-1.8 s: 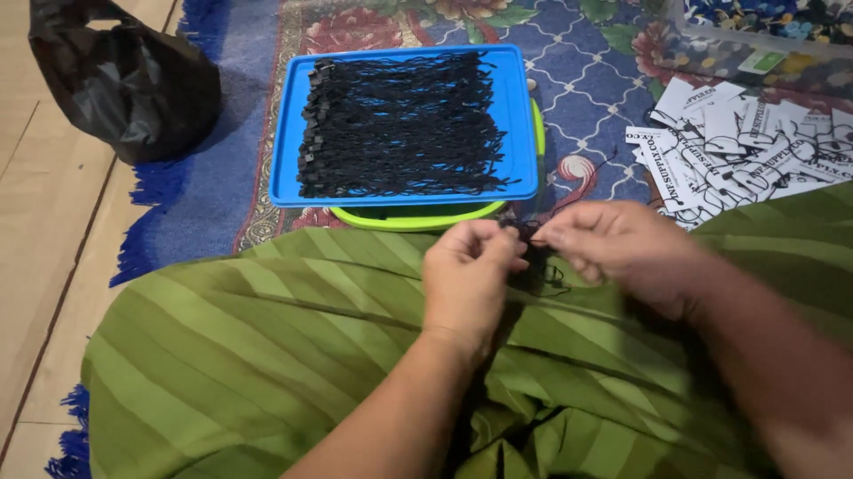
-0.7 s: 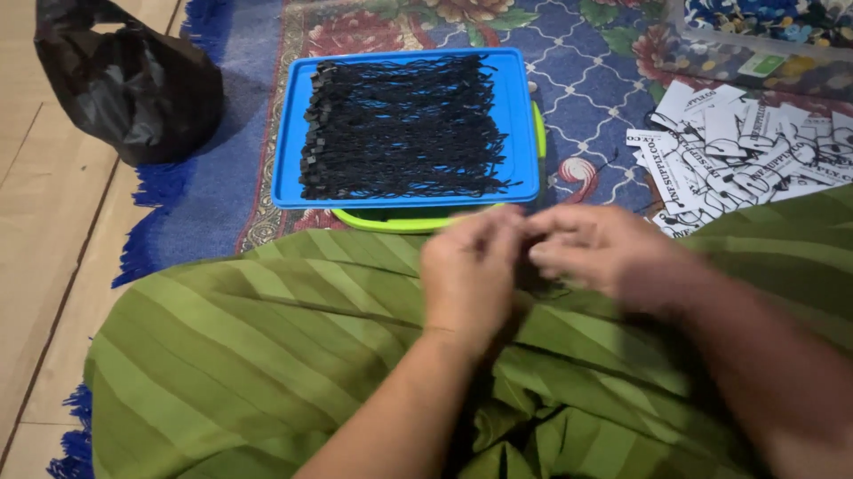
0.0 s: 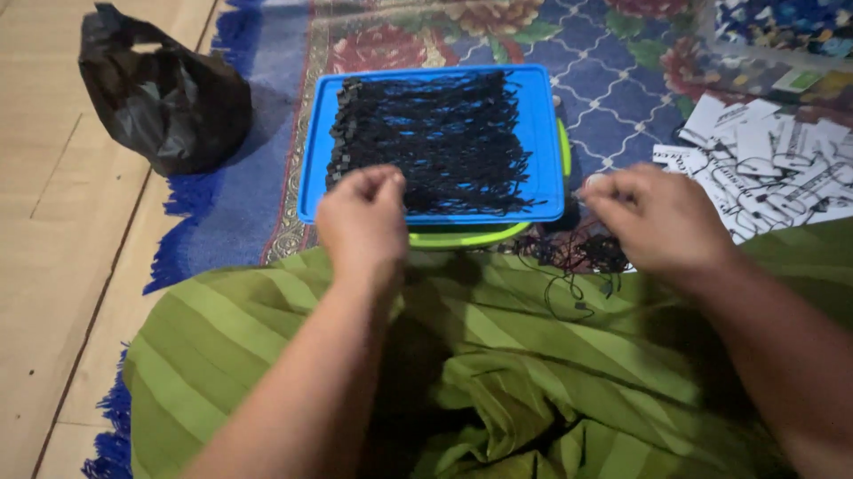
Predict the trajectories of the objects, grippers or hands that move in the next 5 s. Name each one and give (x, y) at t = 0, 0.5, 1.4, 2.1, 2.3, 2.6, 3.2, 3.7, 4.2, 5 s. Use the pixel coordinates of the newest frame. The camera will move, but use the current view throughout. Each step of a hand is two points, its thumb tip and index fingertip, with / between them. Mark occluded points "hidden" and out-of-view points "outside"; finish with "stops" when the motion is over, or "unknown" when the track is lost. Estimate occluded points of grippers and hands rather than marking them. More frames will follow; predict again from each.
tangled bunch of black tag strings: (576, 254) (576, 254) (576, 254) (582, 265) (578, 272) (574, 263) (574, 262) (559, 257) (577, 261) (576, 255)
black tag string: (490, 190) (437, 131) hidden hidden hidden hidden hidden hidden hidden hidden
black tag string: hidden hidden hidden hidden hidden hidden hidden hidden (584, 277) (574, 243)
left hand: (391, 184)/(391, 180) (346, 133)/(343, 133) (386, 137)/(385, 136) (606, 306)/(601, 264) (597, 300)/(596, 274) (571, 289)/(569, 291) (554, 296)/(553, 303) (591, 307)/(594, 274) (568, 281)/(578, 286) (510, 238)/(520, 234)
right hand: (593, 203)/(593, 201) (533, 141)/(527, 137) (625, 169)/(619, 169) (601, 300)/(592, 297) (613, 283)/(590, 276) (637, 223)/(633, 230) (655, 240)/(651, 232) (601, 293)/(571, 291) (597, 311)/(572, 254) (646, 244)/(637, 244)

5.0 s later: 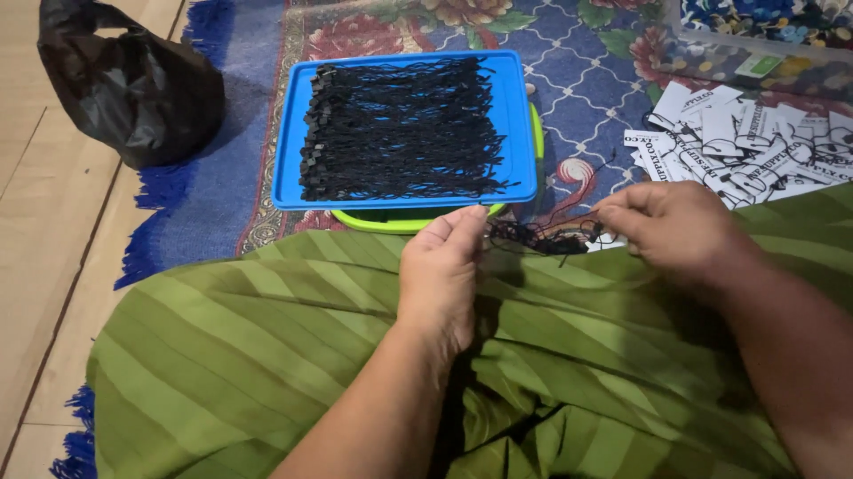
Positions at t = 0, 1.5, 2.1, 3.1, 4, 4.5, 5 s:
tangled bunch of black tag strings: (549, 241) (549, 241) (549, 241) (549, 241) (559, 244) (558, 265) (555, 259)
black tag string: (540, 221) (489, 194) (415, 125) hidden hidden hidden hidden
left hand: (476, 215)/(486, 212) (394, 202)/(401, 199) (315, 123)/(321, 123) (344, 138)/(337, 137) (554, 277)/(556, 272) (558, 269)/(568, 278) (560, 272)/(566, 277)
right hand: (609, 220)/(602, 222) (600, 176)/(602, 155) (515, 135)/(514, 130) (554, 135)/(545, 130) (639, 184)/(634, 188) (573, 297)/(537, 264) (570, 302)/(525, 257)

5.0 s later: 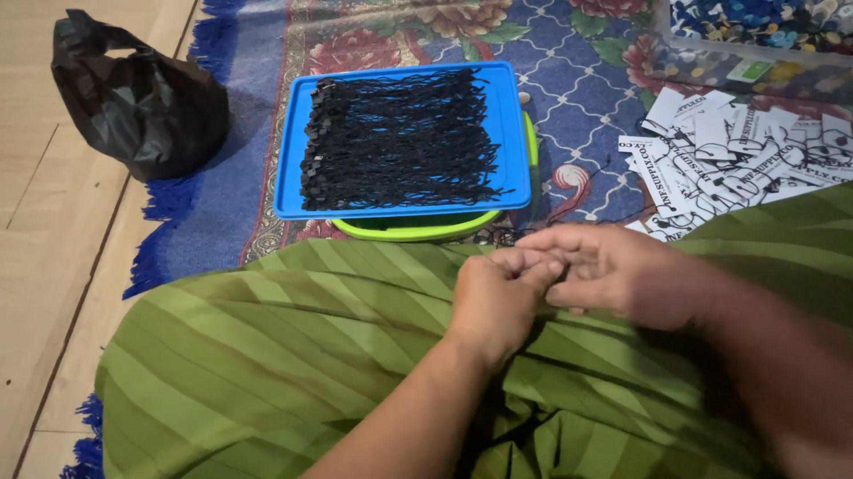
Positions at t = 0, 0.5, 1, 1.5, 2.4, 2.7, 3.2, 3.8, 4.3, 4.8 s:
tangled bunch of black tag strings: (549, 259) (558, 244) (546, 258) (549, 238) (549, 238) (549, 238) (560, 244) (550, 245) (553, 260) (547, 245)
black tag string: hidden (545, 229) (543, 254) (474, 205) (400, 131) (405, 128) hidden hidden hidden hidden
left hand: (550, 270)/(556, 276) (470, 256)/(478, 246) (529, 266)/(539, 251) (398, 201)/(396, 196) (313, 137)/(320, 137) (310, 136)/(314, 137) (529, 242)/(533, 248) (553, 268)/(554, 274) (594, 295)/(562, 252) (562, 289)/(550, 283)
right hand: (559, 300)/(516, 257) (625, 215)/(620, 207) (558, 291)/(519, 234) (555, 216)/(549, 216) (485, 134)/(479, 136) (504, 133)/(489, 130) (573, 260)/(580, 261) (578, 258)/(567, 259) (577, 275)/(573, 285) (570, 265)/(565, 271)

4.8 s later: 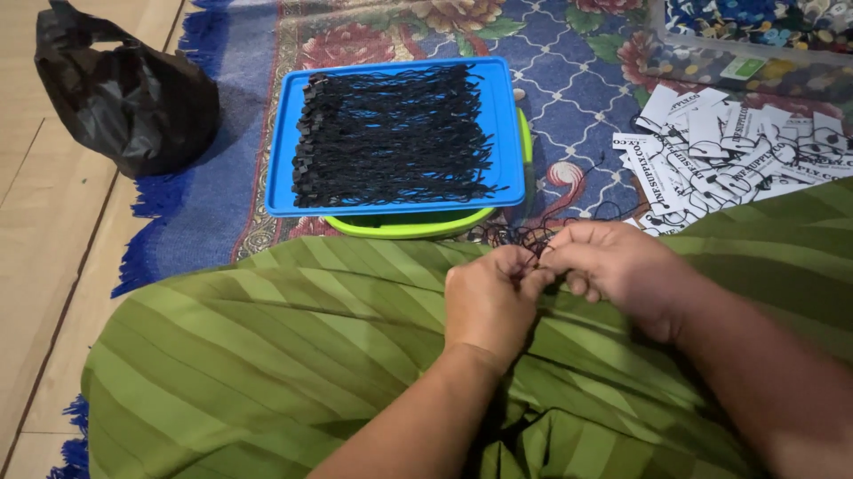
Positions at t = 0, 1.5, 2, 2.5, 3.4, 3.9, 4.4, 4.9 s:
tangled bunch of black tag strings: (536, 241) (537, 244) (542, 242) (542, 242) (542, 242) (542, 242) (550, 248) (548, 259)
black tag string: (537, 262) hidden (500, 234) (440, 168) (390, 130) hidden hidden hidden
left hand: (546, 283)/(534, 277) (529, 278)/(535, 261) (425, 243)/(417, 243) (333, 167)/(344, 169) (296, 139)/(304, 141) (380, 152)/(389, 153) (540, 255)/(549, 248) (580, 290)/(573, 257)
right hand: (554, 259)/(549, 266) (543, 274)/(515, 255) (575, 245)/(582, 258) (538, 175)/(532, 168) (477, 129)/(473, 130) (575, 209)/(552, 207) (563, 246)/(557, 256) (571, 228)/(554, 230)

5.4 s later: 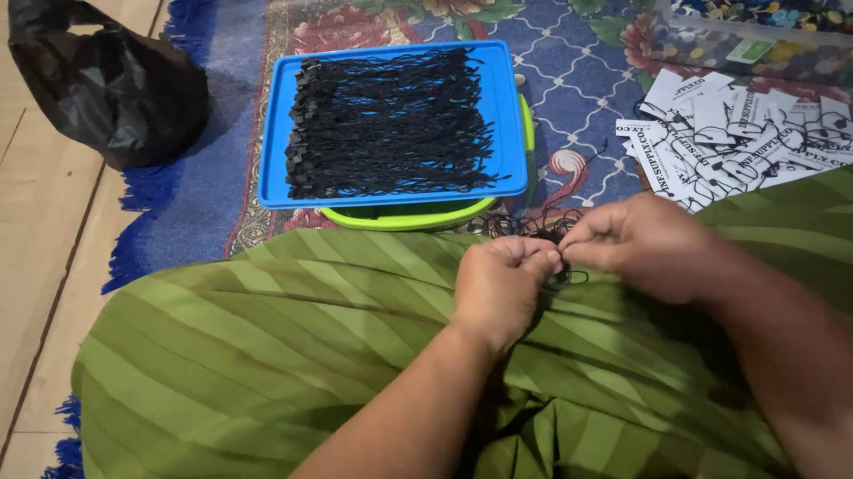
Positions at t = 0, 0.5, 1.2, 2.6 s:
black tag string: (558, 254) (530, 230) (488, 194) (386, 87)
left hand: (549, 258)/(557, 259) (540, 254)/(545, 246) (397, 192)/(401, 184) (294, 88)/(295, 84)
right hand: (580, 254)/(570, 261) (548, 275)/(519, 243) (585, 206)/(575, 210) (481, 93)/(474, 87)

